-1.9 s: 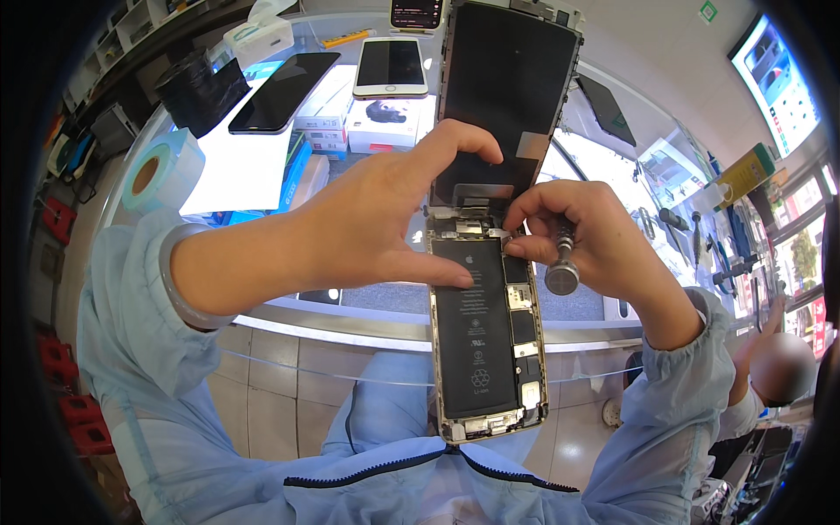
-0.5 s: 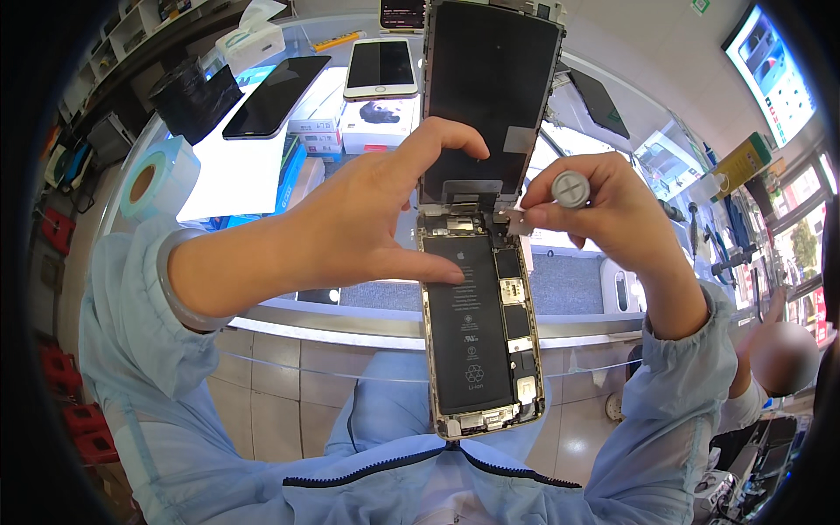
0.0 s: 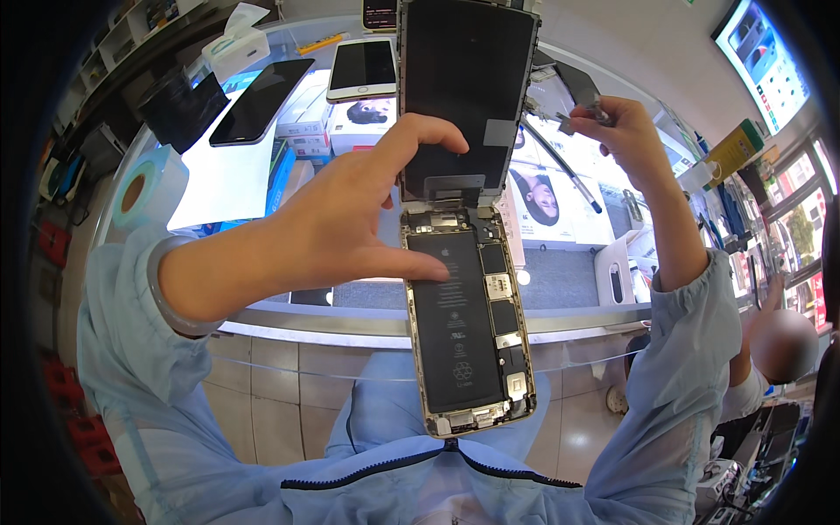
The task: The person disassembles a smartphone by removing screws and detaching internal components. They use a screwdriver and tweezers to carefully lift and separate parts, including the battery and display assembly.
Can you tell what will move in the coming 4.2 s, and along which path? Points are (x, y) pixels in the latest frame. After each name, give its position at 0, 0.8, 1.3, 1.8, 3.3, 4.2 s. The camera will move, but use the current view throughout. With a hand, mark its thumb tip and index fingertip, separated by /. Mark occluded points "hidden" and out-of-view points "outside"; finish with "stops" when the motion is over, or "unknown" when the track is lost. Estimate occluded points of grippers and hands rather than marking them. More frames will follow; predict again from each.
opened smartphone with raised display: (459, 249) (450, 245) stops
silver precision screwdriver: (597, 113) (630, 141) (593, 158) (586, 162) (579, 188) (580, 234)
left hand: (436, 277)/(460, 149) (423, 284)/(454, 153) (425, 286)/(453, 152) (425, 285)/(452, 153) (410, 225)/(449, 177) (419, 249)/(426, 206)
right hand: (570, 125)/(570, 119) (650, 92)/(601, 107) (560, 141)/(567, 80) (549, 156)/(554, 91) (541, 209)/(611, 70) (534, 268)/(660, 87)

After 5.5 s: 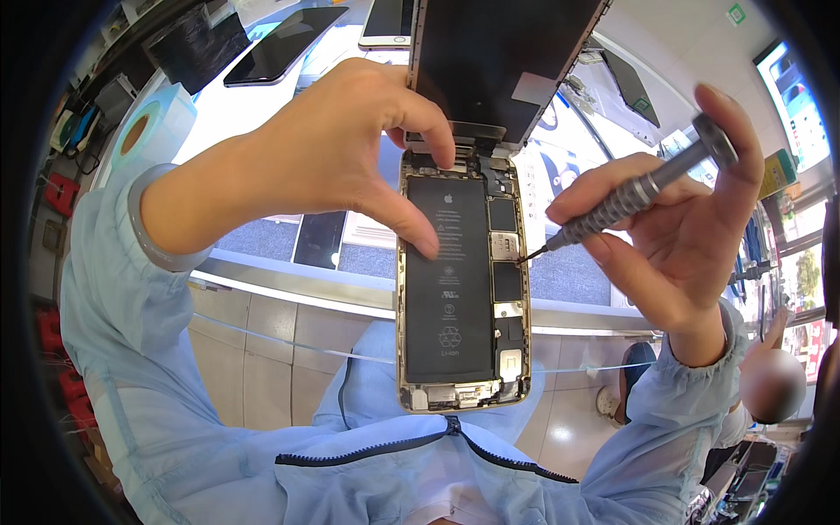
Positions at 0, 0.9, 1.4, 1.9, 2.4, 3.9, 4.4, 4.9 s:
opened smartphone with raised display: (462, 199) (462, 199) (465, 199) (466, 200) (471, 201) (455, 151) (473, 155) (447, 147)
silver precision screwdriver: (619, 205) (616, 190) (627, 191) (620, 214) (634, 247) (606, 168) (625, 177) (628, 170)
small metal battery connector bracket: (508, 310) (511, 309) (513, 309) (515, 310) (519, 313) (509, 232) (527, 244) (502, 236)
left hand: (412, 252)/(433, 164) (418, 253)/(431, 164) (420, 249)/(433, 166) (422, 246)/(438, 167) (424, 249)/(442, 166) (418, 188)/(417, 127) (446, 233)/(440, 124) (420, 234)/(419, 123)
right hand: (578, 242)/(709, 75) (575, 238)/(671, 36) (586, 222)/(719, 68) (581, 251)/(678, 61) (578, 274)/(729, 80) (551, 204)/(683, 47) (588, 201)/(700, 66) (586, 191)/(729, 65)

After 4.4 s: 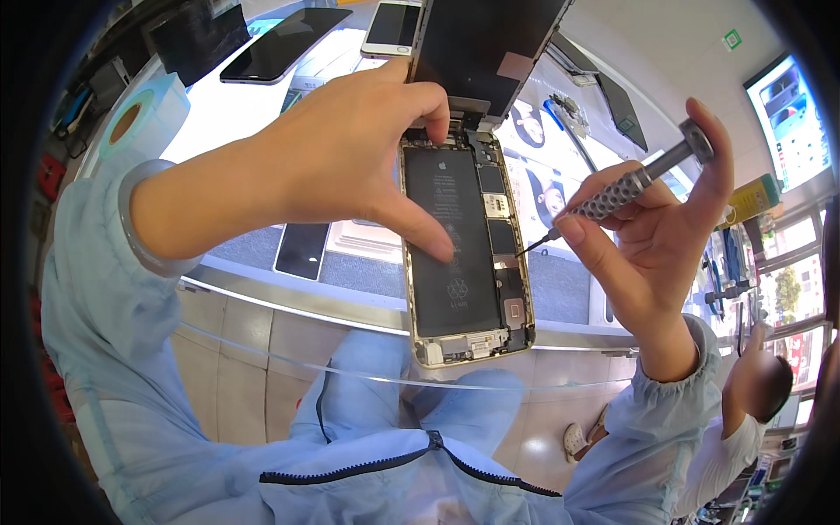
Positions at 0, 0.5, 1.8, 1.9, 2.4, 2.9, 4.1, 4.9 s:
opened smartphone with raised display: (457, 171) (432, 161) (441, 160) (440, 160) (432, 156) (426, 154) (420, 152) (436, 152)
silver precision screwdriver: (606, 199) (610, 193) (595, 194) (593, 193) (582, 187) (572, 178) (531, 169) (573, 199)
small metal battery connector bracket: (505, 261) (480, 252) (493, 247) (493, 247) (485, 243) (481, 240) (466, 237) (482, 243)
left hand: (425, 246)/(427, 137) (399, 246)/(406, 135) (408, 231)/(409, 126) (409, 230)/(409, 125) (402, 222)/(400, 123) (396, 219)/(396, 121) (390, 226)/(398, 124) (406, 229)/(418, 130)
right hand: (568, 222)/(691, 92) (566, 212)/(720, 93) (560, 210)/(695, 81) unknown

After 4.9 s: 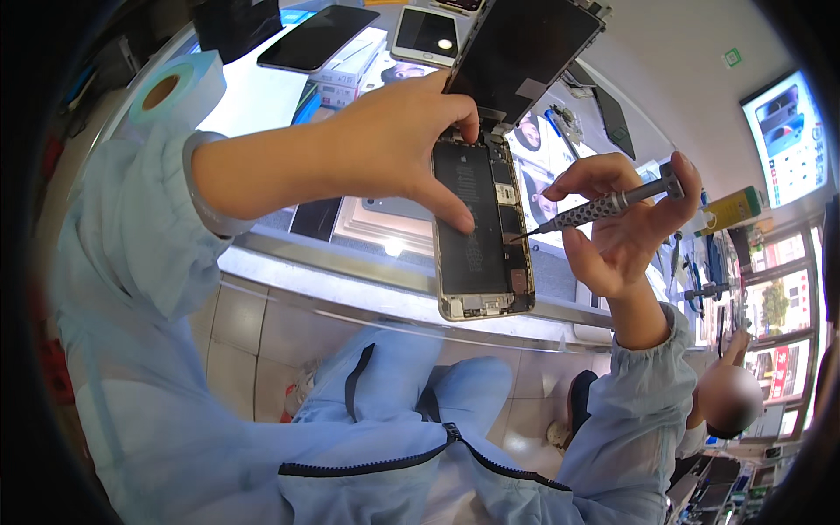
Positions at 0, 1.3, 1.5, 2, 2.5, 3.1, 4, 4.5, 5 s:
silver precision screwdriver: (595, 210) (632, 106) (630, 110) (566, 230) (537, 250) (583, 133) (579, 279) (557, 286) (545, 310)
right hand: (562, 222)/(667, 136) (630, 94)/(629, 92) (626, 94)/(625, 98) (529, 223)/(522, 195) (511, 238)/(510, 222) (579, 136)/(583, 125) (537, 254)/(534, 240) (549, 256)/(539, 235) (546, 267)/(540, 246)

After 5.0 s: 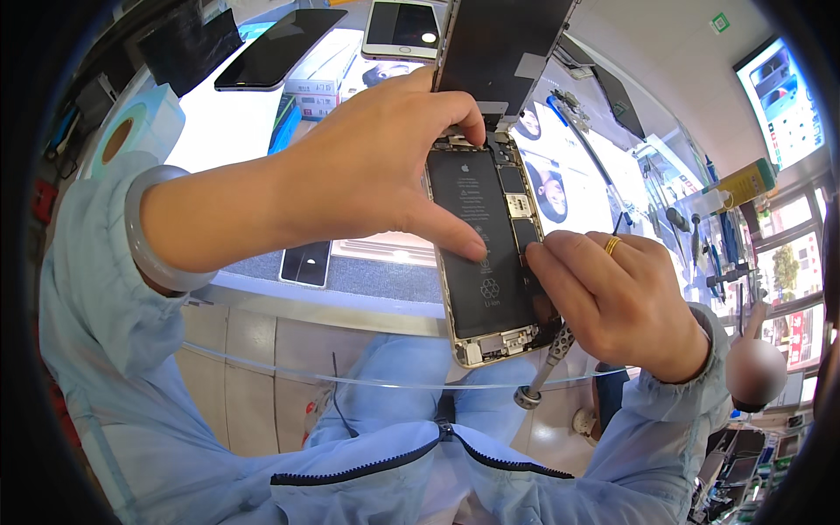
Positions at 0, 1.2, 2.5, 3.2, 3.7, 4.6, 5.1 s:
opened smartphone with raised display: (478, 171) (478, 169) (477, 166) (479, 166) (481, 167) (491, 195) (492, 196)
silver precision screwdriver: (564, 337) (575, 289) (599, 272) (655, 160) (596, 262) (624, 118) (634, 151)
left hand: (452, 243)/(467, 143) (448, 241)/(469, 140) (447, 245)/(470, 141) (453, 246)/(470, 141) (452, 245)/(472, 139) (469, 231)/(480, 166) (433, 129)/(476, 143)
right hand: (562, 286)/(555, 264) (566, 262)/(558, 251) (590, 224)/(585, 205) (598, 136)/(600, 126) (534, 258)/(536, 237) (603, 118)/(605, 108) (597, 126)/(599, 113)

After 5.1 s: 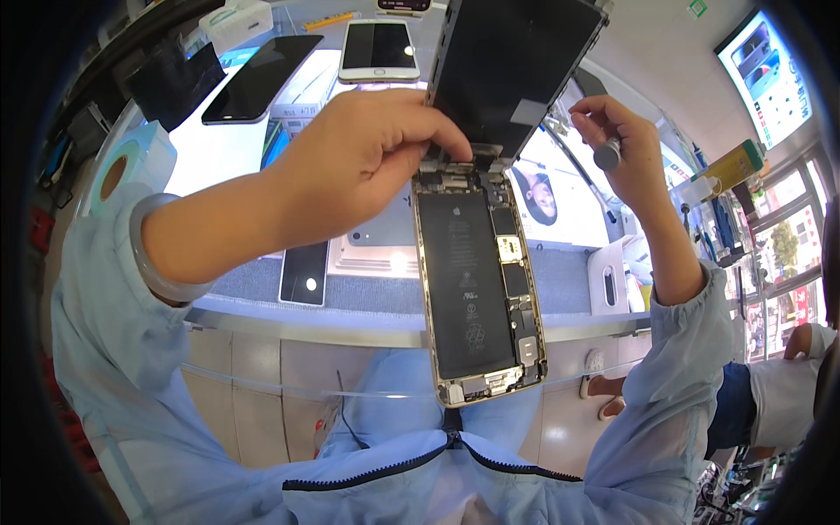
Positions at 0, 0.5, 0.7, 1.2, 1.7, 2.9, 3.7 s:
silver precision screwdriver: (610, 150) (579, 314) (563, 319) (548, 356) (585, 255) (611, 270) (611, 270)
metal tweezers: hidden hidden hidden hidden hidden (670, 266) (633, 332)
left hand: (408, 151)/(450, 161) (408, 138)/(441, 143) (412, 137)/(445, 143) (416, 140)/(453, 145) (407, 143)/(442, 144) (411, 141)/(445, 146) (434, 213)/(452, 152)
right hand: (573, 128)/(574, 115) (546, 287)/(537, 278) (553, 285)/(536, 278) (548, 307)/(527, 278) (584, 249)/(573, 243) (671, 262)/(669, 242) (665, 340)/(630, 298)

